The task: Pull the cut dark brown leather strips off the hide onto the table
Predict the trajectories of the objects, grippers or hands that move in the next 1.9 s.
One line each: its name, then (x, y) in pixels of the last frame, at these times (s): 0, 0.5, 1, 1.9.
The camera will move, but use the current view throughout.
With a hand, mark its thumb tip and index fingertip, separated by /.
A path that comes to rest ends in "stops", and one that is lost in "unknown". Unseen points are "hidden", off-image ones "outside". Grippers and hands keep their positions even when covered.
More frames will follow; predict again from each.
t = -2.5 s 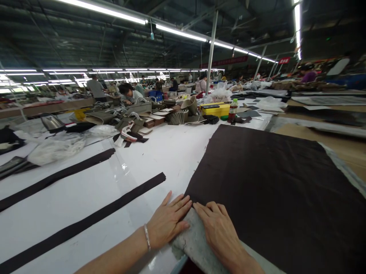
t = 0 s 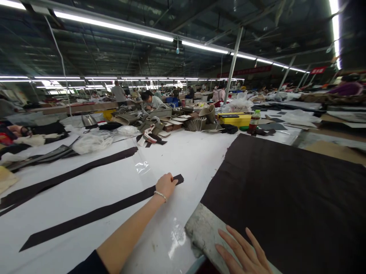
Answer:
long dark brown leather strip: (106, 211) (107, 210) (107, 211) (134, 236)
left hand: (176, 180)/(174, 181) (176, 178)/(172, 180) (172, 177)/(173, 180) (233, 258)/(227, 256)

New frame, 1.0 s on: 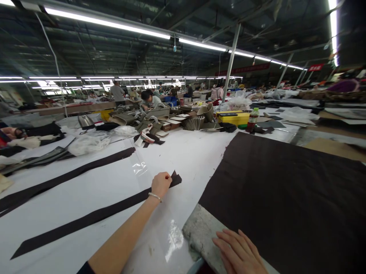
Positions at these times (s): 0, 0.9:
long dark brown leather strip: (103, 214) (129, 241)
left hand: (169, 178)/(171, 181) (232, 263)/(225, 261)
right hand: (227, 251)/(215, 242) (236, 247)/(231, 249)

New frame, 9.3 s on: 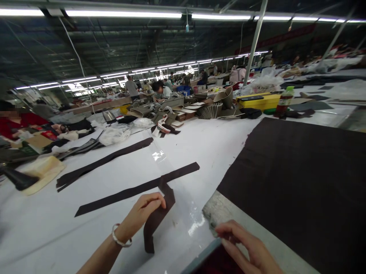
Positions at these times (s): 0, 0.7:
long dark brown leather strip: (157, 215) (197, 234)
left hand: (163, 199)/(164, 209) (181, 217)/(181, 207)
right hand: (223, 237)/(215, 235) outside/(232, 273)

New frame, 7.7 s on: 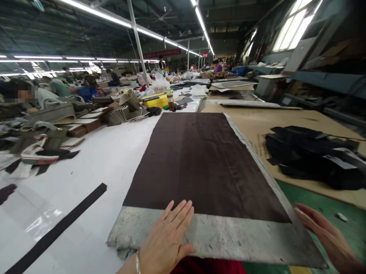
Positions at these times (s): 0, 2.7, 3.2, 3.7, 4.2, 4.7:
long dark brown leather strip: (51, 237) outside outside outside outside outside
left hand: (194, 250)/(195, 210) (76, 222)/(79, 227) (77, 224)/(80, 231) (88, 208)/(86, 207) (117, 212)/(118, 203) (79, 194)/(86, 196)

